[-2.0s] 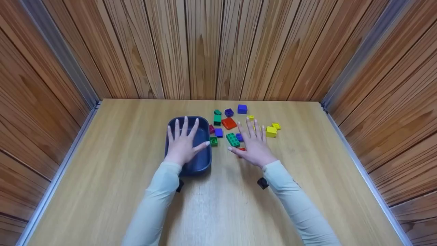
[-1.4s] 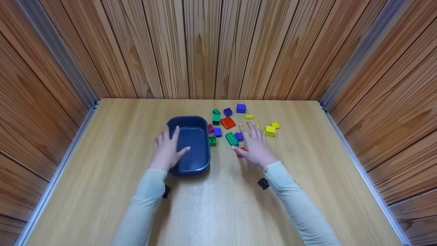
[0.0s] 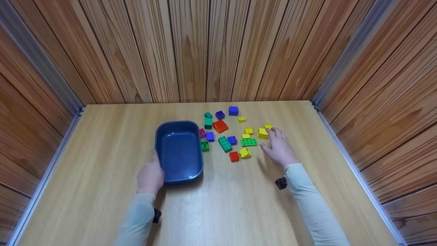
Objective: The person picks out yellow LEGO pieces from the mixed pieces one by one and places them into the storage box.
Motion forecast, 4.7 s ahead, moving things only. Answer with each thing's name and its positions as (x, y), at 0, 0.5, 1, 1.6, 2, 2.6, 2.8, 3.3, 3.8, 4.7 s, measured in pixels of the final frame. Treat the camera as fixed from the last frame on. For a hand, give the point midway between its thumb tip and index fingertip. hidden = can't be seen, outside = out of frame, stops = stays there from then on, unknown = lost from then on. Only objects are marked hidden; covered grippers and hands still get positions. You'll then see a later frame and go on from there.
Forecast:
right hand: (266, 137) (263, 141) (251, 146) (245, 150) (244, 154) (244, 156) (244, 156) (244, 155) (244, 155) (245, 152)

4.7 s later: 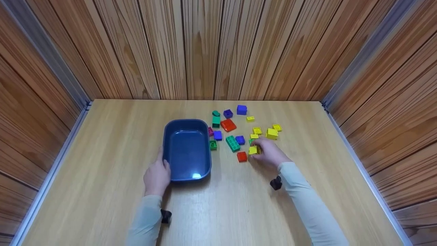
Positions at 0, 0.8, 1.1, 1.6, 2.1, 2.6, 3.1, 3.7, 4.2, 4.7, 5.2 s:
yellow cube LEGO brick: (253, 150) (249, 149) (247, 149) (243, 148) (237, 147) (229, 146) (224, 146) (217, 146) (208, 149) (193, 151) (184, 153)
right hand: (254, 152) (249, 151) (247, 151) (242, 150) (236, 149) (228, 148) (223, 148) (215, 148) (207, 152) (193, 154) (183, 156)

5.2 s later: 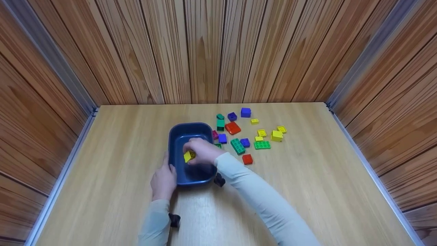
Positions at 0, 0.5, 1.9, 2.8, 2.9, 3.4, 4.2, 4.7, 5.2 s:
yellow cube LEGO brick: (189, 156) (185, 157) (189, 166) (192, 167) stops
right hand: (188, 159) (185, 160) (188, 165) (191, 148) (193, 145) (210, 135) (234, 133) (250, 135) (260, 136)

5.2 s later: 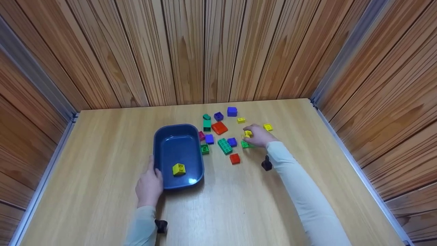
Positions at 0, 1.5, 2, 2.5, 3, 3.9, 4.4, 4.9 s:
right hand: (246, 135) (265, 134) (261, 137) (262, 139) (262, 138) (262, 139) (263, 142) (262, 143)

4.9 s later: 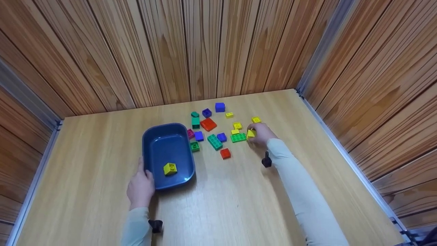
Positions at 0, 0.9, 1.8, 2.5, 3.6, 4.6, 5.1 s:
yellow cube LEGO brick: (251, 134) (243, 134) (234, 132) (223, 132) (198, 134) (172, 141) (158, 151)
right hand: (251, 136) (243, 135) (234, 134) (221, 134) (197, 136) (172, 143) (158, 153)

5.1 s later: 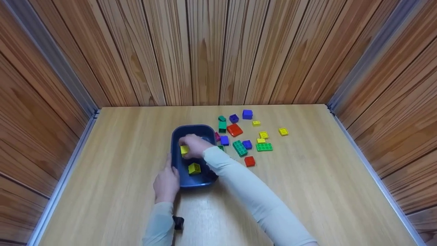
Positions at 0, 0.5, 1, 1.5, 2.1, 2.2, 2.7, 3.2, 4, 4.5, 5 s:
yellow cube LEGO brick: (185, 150) (184, 154) (186, 156) stops
right hand: (184, 151) (185, 157) (187, 158) (187, 158) (189, 151) (190, 150) (197, 140) (217, 130) (268, 128) (284, 129) (290, 132)

